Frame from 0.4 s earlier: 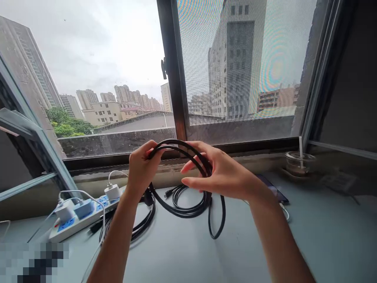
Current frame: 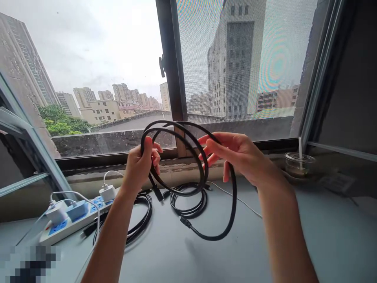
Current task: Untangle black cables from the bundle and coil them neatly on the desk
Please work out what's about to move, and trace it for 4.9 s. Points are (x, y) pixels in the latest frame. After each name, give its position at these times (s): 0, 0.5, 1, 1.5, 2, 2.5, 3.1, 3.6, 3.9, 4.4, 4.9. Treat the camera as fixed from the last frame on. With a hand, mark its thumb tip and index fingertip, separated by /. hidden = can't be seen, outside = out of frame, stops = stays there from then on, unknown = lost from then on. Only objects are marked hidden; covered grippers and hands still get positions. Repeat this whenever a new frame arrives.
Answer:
thick black cable: (188, 173) (217, 150) (214, 174) (198, 185) (197, 182) (200, 193) (187, 162) (214, 170) (203, 169) (218, 175) (189, 156)
left hand: (155, 137)/(160, 153) (162, 158)/(159, 163) (183, 179)/(184, 189) (179, 168)/(182, 150) (174, 154)/(166, 156) (178, 157)/(152, 147) (146, 149)/(135, 184) (201, 181)/(206, 200) (199, 175)/(209, 190) (222, 193)/(217, 231) (199, 160)/(202, 172)
right hand: (204, 144)/(195, 146) (286, 102)/(279, 94) (222, 130)/(225, 105) (177, 177)/(183, 137) (185, 160)/(188, 142) (194, 157)/(199, 134) (189, 153)/(197, 136) (206, 161)/(206, 155) (186, 168)/(186, 147) (205, 154)/(204, 154) (187, 152)/(194, 135)

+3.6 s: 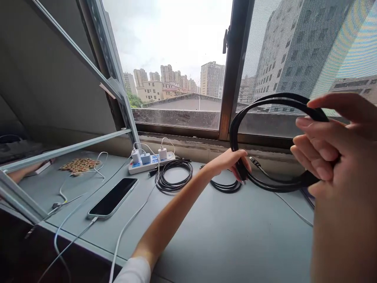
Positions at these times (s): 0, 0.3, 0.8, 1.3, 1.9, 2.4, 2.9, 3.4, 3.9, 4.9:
thick black cable: (278, 142) (262, 141) (283, 147) (254, 125) (243, 131) (252, 138) (244, 147) (244, 152) (240, 155) (229, 167)
left hand: (248, 155)/(251, 172) (245, 150)/(254, 165) (272, 169)/(260, 196) (254, 135)/(255, 145) (222, 121)/(220, 119) (231, 116)/(228, 134) (225, 118)/(225, 117) (244, 125)/(241, 137) (247, 127)/(234, 139) (226, 154)/(218, 159)
right hand: (292, 124)/(305, 114) (263, 129)/(270, 109) (289, 119)/(292, 117) (272, 113)/(281, 99) (253, 120)/(268, 95) (269, 113)/(258, 109) (249, 119)/(247, 119) (247, 124)/(242, 120) (244, 126)/(246, 136) (231, 147)/(233, 146)

